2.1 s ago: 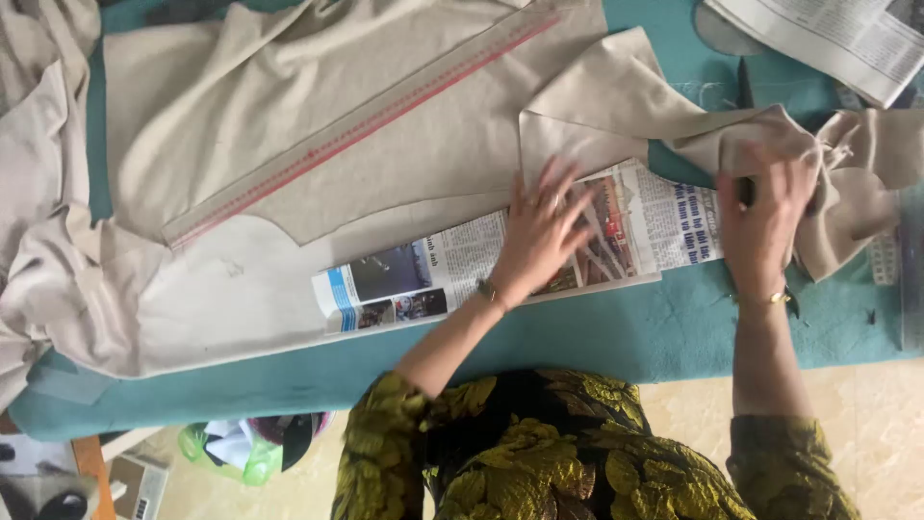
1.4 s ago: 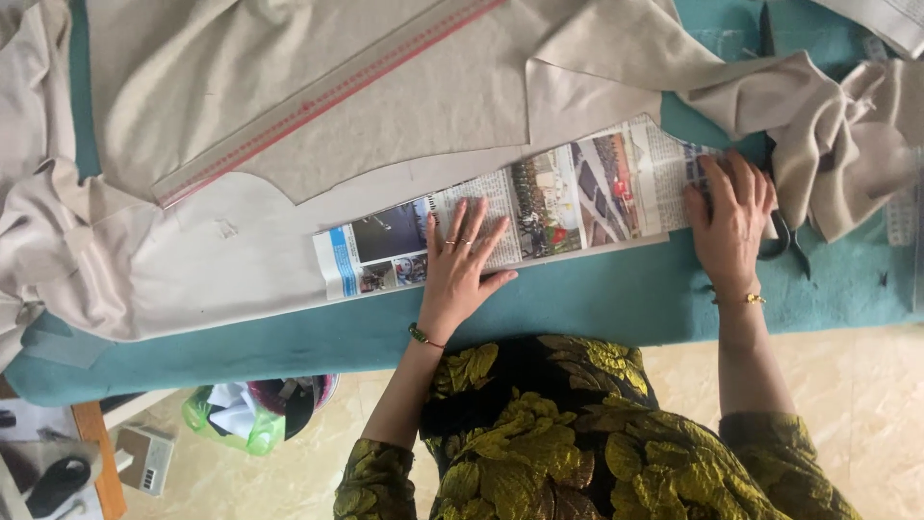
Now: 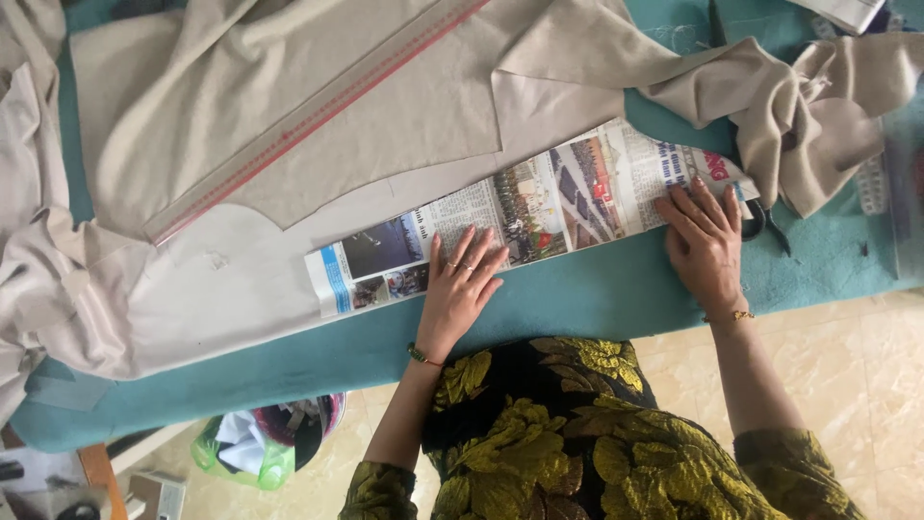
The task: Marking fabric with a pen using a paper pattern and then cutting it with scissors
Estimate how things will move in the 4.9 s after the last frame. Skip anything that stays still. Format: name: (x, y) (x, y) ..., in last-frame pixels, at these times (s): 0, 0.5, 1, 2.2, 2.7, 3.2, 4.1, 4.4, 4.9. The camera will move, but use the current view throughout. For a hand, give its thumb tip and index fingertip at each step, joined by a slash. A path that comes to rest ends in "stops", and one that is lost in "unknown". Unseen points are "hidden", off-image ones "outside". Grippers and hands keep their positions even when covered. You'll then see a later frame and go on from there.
clear plastic ruler with red markings: (904, 195) (908, 182) (922, 250) (604, 207) (719, 279) (629, 273) (731, 375) (741, 369) (823, 406)
left hand: (502, 275)/(510, 249) (494, 275)/(513, 251) (492, 274)/(507, 250) (620, 317)/(642, 295) (702, 309)/(722, 287) (660, 308)/(657, 274) (630, 346)/(638, 325) (673, 355)/(736, 346) (629, 279)/(646, 221)
right hand: (671, 222)/(657, 203) (883, 169)/(922, 158) (896, 238)/outside (622, 368)/(636, 341) unknown

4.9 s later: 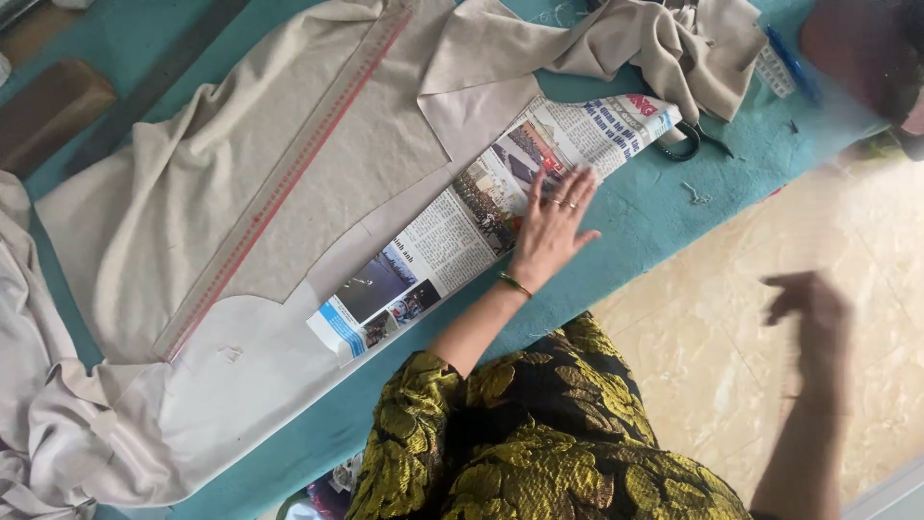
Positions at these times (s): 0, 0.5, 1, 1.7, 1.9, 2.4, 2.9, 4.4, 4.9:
clear plastic ruler with red markings: (816, 274) (678, 281) (687, 275) (689, 273) (687, 273) (682, 269) (683, 266) (741, 50) (666, 236)
left hand: (606, 233)/(600, 178) (590, 220)/(576, 178) (594, 221)/(584, 170) (595, 222)/(585, 170) (593, 222)/(584, 171) (594, 222)/(585, 171) (594, 221)/(584, 171) (594, 221)/(582, 168) (589, 222)/(572, 171)
right hand: (803, 286)/(774, 277) (676, 284)/(666, 260) (673, 272)/(661, 251) (672, 267)/(661, 247) (672, 266)/(660, 246) (671, 265)/(658, 245) (670, 265)/(657, 246) (741, 70)/(742, 35) (667, 256)/(663, 225)

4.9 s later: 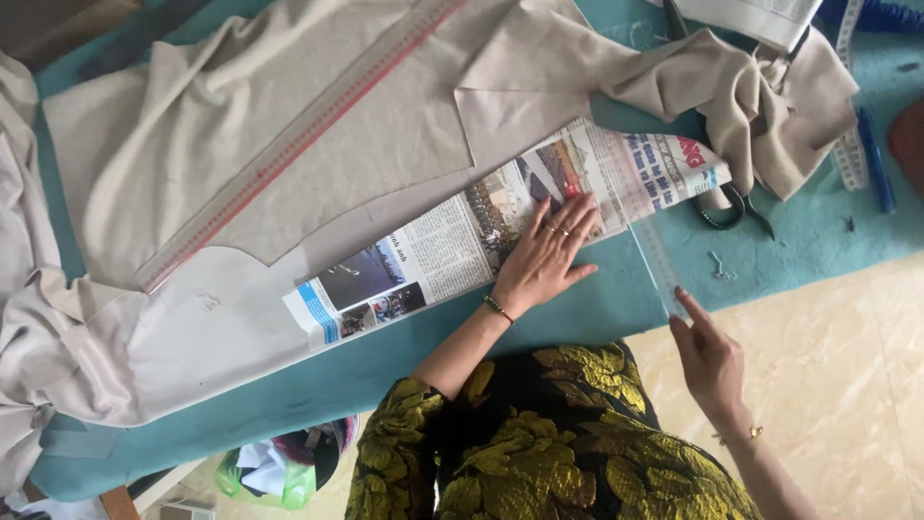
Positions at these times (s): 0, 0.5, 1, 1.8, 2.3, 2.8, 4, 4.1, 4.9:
clear plastic ruler with red markings: (674, 303) (653, 310) (655, 315) (653, 313) (650, 312) (755, 203) (790, 171) stops
left hand: (599, 269)/(597, 211) (601, 267)/(602, 211) (602, 268)/(602, 212) (601, 268)/(602, 214) (601, 268)/(601, 214) (603, 269)/(602, 210) (594, 254)/(592, 209) (595, 254)/(592, 208) (587, 254)/(589, 212)
right hand: (669, 324)/(676, 292) (659, 344)/(662, 316) (658, 348)/(661, 322) (656, 347)/(660, 321) (654, 347)/(657, 320) (741, 234)/(762, 207) (617, 174)/(628, 139) (618, 174)/(628, 140) (619, 179)/(625, 149)

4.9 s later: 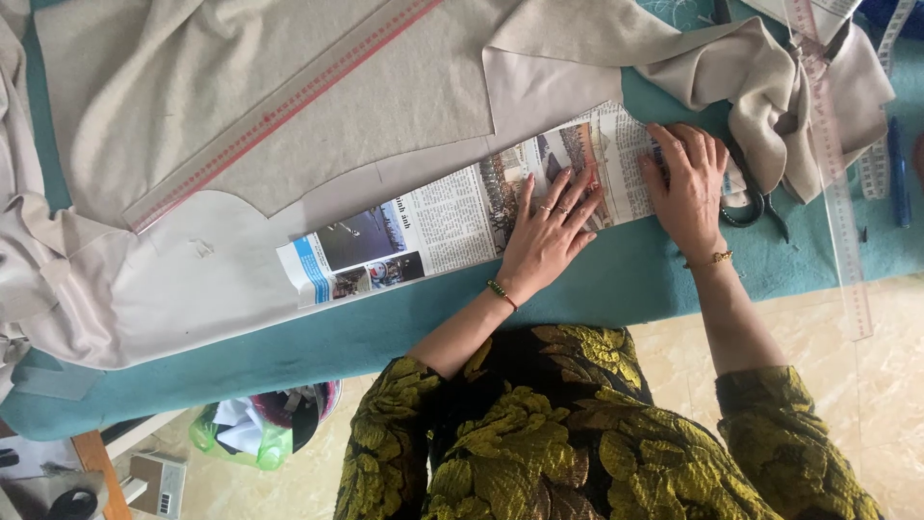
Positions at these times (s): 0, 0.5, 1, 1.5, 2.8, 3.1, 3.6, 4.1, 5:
left hand: (597, 233)/(604, 189) (597, 231)/(605, 189) (599, 229)/(607, 188) (600, 229)/(589, 179) (336, 265)/(296, 270) (313, 273)/(292, 272) stops
right hand: (641, 156)/(652, 124) (626, 167)/(632, 131) (616, 172)/(620, 138) (589, 175)/(585, 143) (586, 169)/(580, 138) (588, 166)/(582, 135) (606, 163)/(592, 136) (625, 161)/(601, 134) (593, 185)/(601, 135)

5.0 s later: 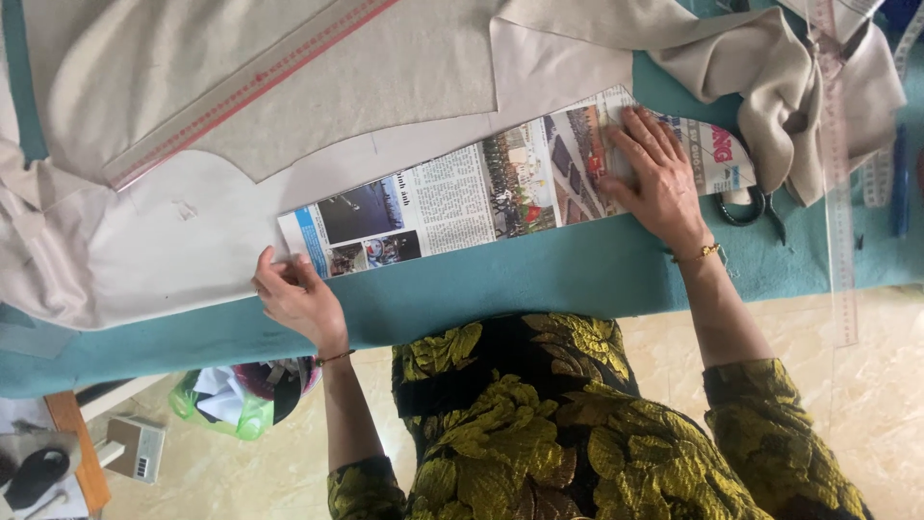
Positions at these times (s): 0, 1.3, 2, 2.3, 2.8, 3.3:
newspaper sleeve pattern: (515, 183) (500, 196) (495, 192) (505, 189) (495, 192) (504, 190)
left hand: (299, 257)/(273, 249) (404, 243)/(332, 227) (413, 245)/(386, 217) (406, 247)/(413, 216) (397, 253)/(402, 220) (405, 254)/(408, 219)
right hand: (594, 181)/(607, 129) (581, 198)/(588, 140) (586, 191)/(586, 139) (591, 184)/(592, 134) (581, 189)/(586, 137) (583, 192)/(588, 136)

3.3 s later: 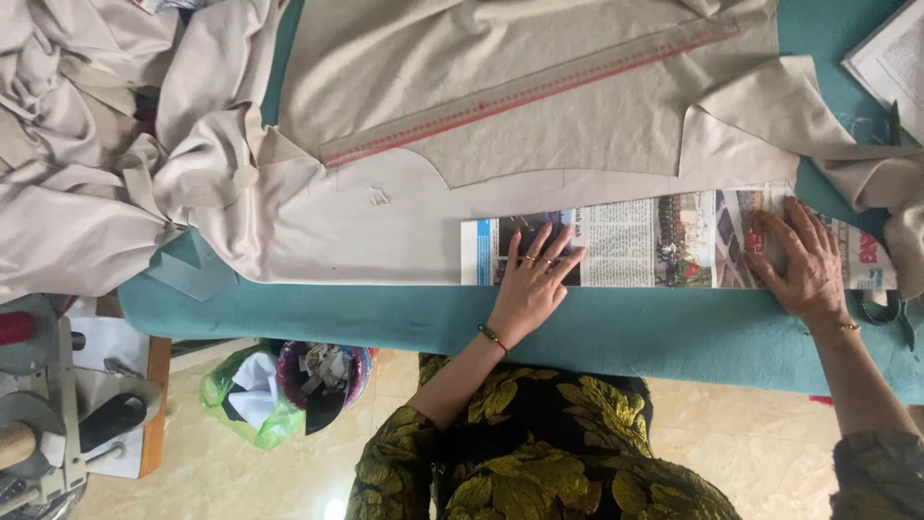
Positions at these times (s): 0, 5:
right hand: (750, 259)/(764, 213) outside

